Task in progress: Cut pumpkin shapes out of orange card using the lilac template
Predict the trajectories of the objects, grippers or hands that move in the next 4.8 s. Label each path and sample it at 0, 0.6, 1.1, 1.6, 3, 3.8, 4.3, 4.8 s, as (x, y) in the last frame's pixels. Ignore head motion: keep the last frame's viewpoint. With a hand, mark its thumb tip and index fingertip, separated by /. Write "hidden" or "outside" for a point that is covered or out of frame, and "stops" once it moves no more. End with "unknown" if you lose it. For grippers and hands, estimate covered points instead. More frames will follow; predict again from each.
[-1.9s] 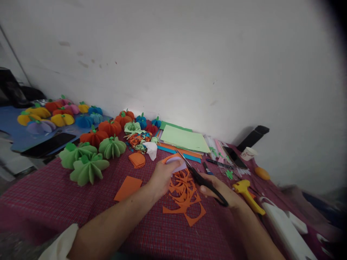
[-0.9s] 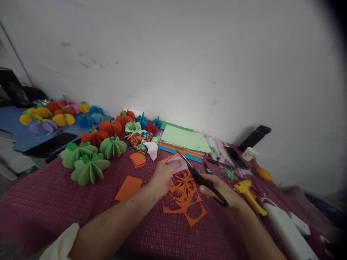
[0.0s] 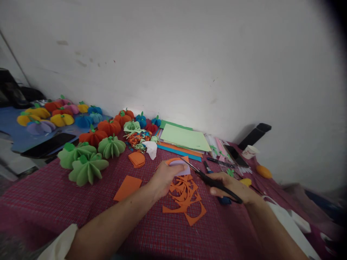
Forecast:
black-handled scissors: (208, 180) (214, 180) (217, 182) (219, 180) (222, 179) (192, 168) (196, 163) (205, 154)
lilac paper template: (181, 168) (183, 170) (184, 172) (184, 174) (184, 177) (183, 178) (185, 174) (185, 158)
orange card piece, rounded: (179, 161) (180, 164) (182, 165) (183, 166) (182, 169) (182, 170) (183, 166) (187, 150)
left hand: (188, 167)/(188, 166) (190, 170)/(190, 168) (191, 173)/(191, 170) (190, 176)/(192, 173) (189, 179)/(190, 177) (189, 181)/(190, 181) (193, 180)/(191, 177) (181, 156)/(182, 153)
right hand: (210, 193)/(197, 183) (218, 193)/(201, 181) (219, 193)/(203, 184) (224, 194)/(211, 188) (228, 194)/(216, 186) (188, 177)/(185, 164) (190, 173)/(189, 162) (191, 161)/(194, 157)

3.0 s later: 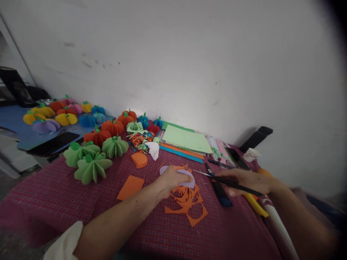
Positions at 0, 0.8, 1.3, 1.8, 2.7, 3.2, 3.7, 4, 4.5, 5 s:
black-handled scissors: (224, 181) (195, 169) (199, 165) (208, 155) (206, 158) (209, 158) (207, 158) (207, 158) (217, 155) (211, 158)
lilac paper template: (187, 178) (186, 179) (188, 175) (188, 159) (186, 163) (190, 161) (188, 162) (187, 161) (193, 168) (195, 172)
orange card piece, rounded: (184, 170) (185, 171) (186, 167) (190, 152) (189, 154) (193, 153) (191, 154) (191, 154) (195, 161) (198, 168)
left hand: (191, 180)/(193, 178) (192, 182)/(193, 182) (196, 182)/(194, 178) (185, 157)/(185, 154) (185, 159)/(188, 160) (187, 158)/(190, 158) (185, 158)/(187, 159) (184, 158)/(186, 159) (190, 164)/(191, 165) (192, 169)/(192, 174)
right hand: (231, 196)/(218, 188) (191, 178)/(188, 166) (193, 174)/(192, 163) (194, 162)/(196, 158) (192, 166)/(197, 160) (196, 164)/(199, 158) (193, 166)/(198, 159) (194, 165)/(199, 158) (204, 163)/(209, 153) (198, 169)/(202, 157)

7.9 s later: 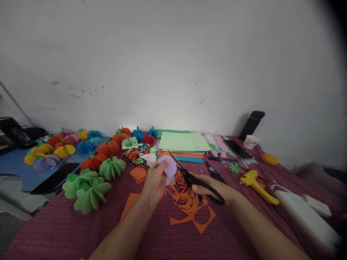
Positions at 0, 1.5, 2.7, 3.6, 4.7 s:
black-handled scissors: (192, 179) (191, 177) (198, 178) (202, 184) (202, 183)
lilac paper template: (168, 167) (173, 170) (174, 172) (180, 179) (179, 178)
orange card piece, rounded: (166, 157) (172, 163) (174, 166) (178, 173) (178, 173)
left hand: (170, 161)/(169, 160) (175, 164)/(175, 164) (177, 167)/(177, 165) (184, 176)/(183, 174) (184, 175)/(181, 174)
right hand: (192, 188)/(190, 192) (190, 186)/(185, 185) (199, 187)/(199, 189) (207, 194)/(204, 196) (205, 193)/(204, 196)

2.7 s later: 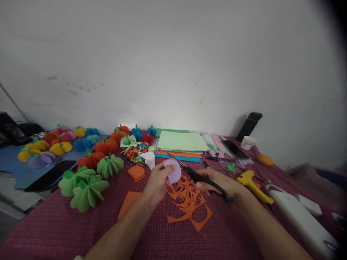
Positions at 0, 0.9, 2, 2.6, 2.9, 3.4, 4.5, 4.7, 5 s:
black-handled scissors: (196, 177) (200, 182) (199, 182) (201, 182) (206, 182) (210, 181) (214, 180) (209, 181) (202, 182)
lilac paper template: (173, 170) (178, 178) (178, 177) (178, 179) (180, 181) (182, 184) (183, 190) (181, 182) (177, 173)
orange card piece, rounded: (172, 165) (177, 172) (177, 172) (177, 173) (179, 176) (180, 178) hidden hidden hidden
left hand: (176, 166)/(176, 164) (183, 175)/(181, 173) (182, 174)/(180, 173) (183, 176)/(181, 175) (184, 180)/(183, 177) (186, 183)/(186, 181) (188, 189)/(188, 185) (185, 180)/(184, 178) (180, 169)/(179, 168)
right hand: (197, 186)/(197, 188) (205, 193)/(202, 195) (203, 191)/(202, 195) (206, 191)/(211, 196) (211, 192)/(214, 195) (216, 192)/(221, 193) (223, 191)/(223, 191) unknown

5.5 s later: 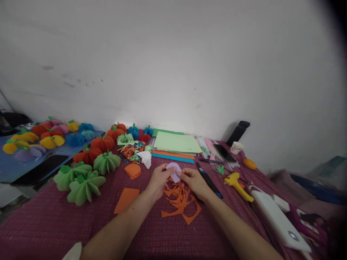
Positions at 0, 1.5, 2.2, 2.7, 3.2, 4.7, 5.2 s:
lilac paper template: (174, 171) (180, 171) (196, 163) (187, 164) (183, 170) (169, 198) (186, 166)
orange card piece, rounded: hidden (176, 167) (171, 162) (169, 167) (134, 168) stops
orange card rectangle: (126, 200) (126, 200) (126, 200) (126, 200) (126, 200) (130, 201) (147, 179)
left hand: (176, 167)/(175, 168) (180, 172)/(179, 167) (171, 163)/(172, 162) (169, 168)/(167, 159) (131, 165)/(131, 160) (128, 204)/(122, 201) (145, 180)/(142, 190)
right hand: (177, 174)/(179, 180) (183, 176)/(181, 163) (195, 166)/(193, 170) (189, 168)/(189, 170) (186, 171)/(185, 172) (173, 196)/(176, 199) (190, 169)/(189, 172)

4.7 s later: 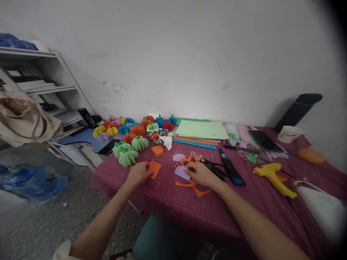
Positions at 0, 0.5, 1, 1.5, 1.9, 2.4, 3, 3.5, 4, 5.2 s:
lilac paper template: (182, 172) (198, 147) (196, 150) (194, 154) (193, 154) (193, 153) (193, 155) (193, 154) (193, 154) (196, 157)
orange card rectangle: (153, 170) (161, 153) (190, 148) (192, 150) (192, 151) (193, 151) (193, 152) (193, 152) (193, 151) (197, 157)
left hand: (152, 171)/(149, 170) (159, 153)/(158, 161) (189, 149)/(191, 155) (191, 153)/(187, 160) (191, 153)/(187, 161) (191, 152)/(188, 160) (190, 152)/(191, 160) (190, 152)/(191, 161) (190, 152)/(191, 161) (193, 154)/(188, 163)
right hand: (186, 171)/(188, 174) (201, 149)/(201, 153) (199, 150)/(200, 155) (196, 153)/(198, 158) (196, 154)/(198, 159) (196, 155)/(198, 158) (196, 155)/(199, 160) (196, 154)/(199, 159) (196, 153)/(200, 156) (200, 148)/(198, 152)

